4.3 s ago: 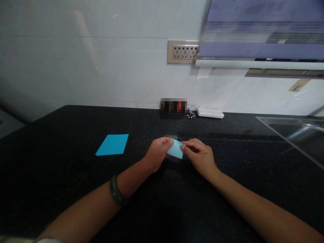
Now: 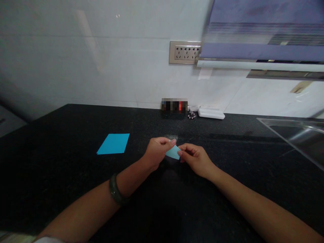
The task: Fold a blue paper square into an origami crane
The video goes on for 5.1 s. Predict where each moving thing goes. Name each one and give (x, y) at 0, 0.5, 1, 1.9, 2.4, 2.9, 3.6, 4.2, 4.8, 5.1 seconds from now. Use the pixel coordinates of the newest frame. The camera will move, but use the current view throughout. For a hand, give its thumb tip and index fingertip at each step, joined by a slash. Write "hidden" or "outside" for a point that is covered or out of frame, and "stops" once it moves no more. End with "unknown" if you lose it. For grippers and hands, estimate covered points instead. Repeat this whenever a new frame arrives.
light blue folded origami paper: (174, 151) (174, 151) (175, 157) (179, 149) (180, 150) (185, 155) (182, 147) stops
left hand: (176, 142)/(176, 147) (177, 142)/(175, 148) (180, 146)/(178, 153) (182, 150)/(179, 149) (180, 147)/(178, 145) (182, 149)/(181, 147) (179, 147)/(179, 141) (177, 143)/(178, 140) stops
right hand: (179, 152)/(177, 155) (179, 152)/(179, 154) (178, 156)/(180, 158) (184, 146)/(186, 149) (185, 145)/(184, 145) (186, 146)/(182, 143) (182, 152)/(183, 148) (183, 152)/(181, 152) (182, 152)/(183, 145) (179, 153)/(179, 147)

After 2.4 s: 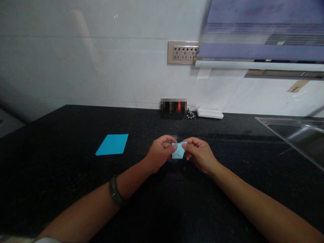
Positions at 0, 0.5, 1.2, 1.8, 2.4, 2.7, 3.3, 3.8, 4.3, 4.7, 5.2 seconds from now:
light blue folded origami paper: (178, 150) (183, 155) (180, 147) (178, 145) (179, 145) (179, 147) (178, 152) stops
right hand: (184, 145)/(183, 145) (185, 145)/(180, 143) (181, 152)/(181, 148) (181, 151)/(180, 152) (180, 151)/(181, 145) (177, 152)/(178, 147) (178, 151)/(178, 150) (179, 151)/(178, 156) stops

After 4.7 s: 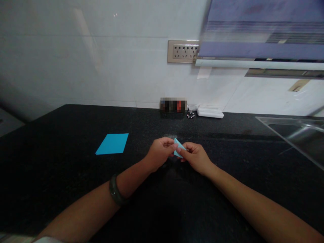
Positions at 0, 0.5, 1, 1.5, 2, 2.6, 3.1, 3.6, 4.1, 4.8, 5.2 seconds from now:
light blue folded origami paper: (179, 148) (178, 150) (178, 150) (178, 152) (180, 153) (180, 157) (182, 152) (180, 144) (179, 146) (178, 149) (179, 151)
left hand: (178, 145)/(178, 146) (178, 144)/(177, 148) (178, 144)/(177, 146) (176, 141)/(176, 147) (179, 147)/(178, 153) (181, 150)/(178, 157) (180, 150)/(177, 156) (177, 147)/(177, 151) (176, 141)/(177, 153) (177, 146)/(178, 144) (179, 149)/(178, 146)
right hand: (178, 150)/(180, 155) (177, 151)/(180, 157) (177, 152)/(181, 158) (177, 153)/(180, 158) (181, 145)/(180, 149) (182, 146)/(182, 151) (186, 142)/(186, 147) (184, 143)/(183, 147) (186, 149)/(180, 146) (182, 148)/(182, 150) (181, 148)/(180, 148)

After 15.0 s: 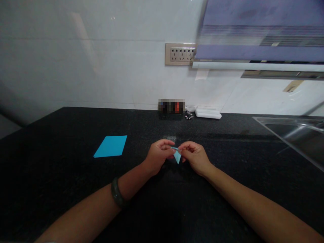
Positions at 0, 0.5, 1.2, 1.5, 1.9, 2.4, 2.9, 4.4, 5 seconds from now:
left hand: (176, 150)/(175, 145) (176, 147)/(176, 151) (177, 149)/(176, 150) (177, 149)/(176, 150) (177, 150)/(177, 151) (176, 148)/(177, 150) (177, 150)/(176, 153) (178, 150)/(177, 154) (178, 153)/(178, 146)
right hand: (179, 151)/(179, 150) (181, 149)/(178, 146) (179, 150)/(177, 151) (179, 150)/(178, 151) (180, 149)/(179, 152) (178, 151)/(178, 152) (177, 153)/(179, 157) (181, 146)/(182, 152) (182, 145)/(181, 144)

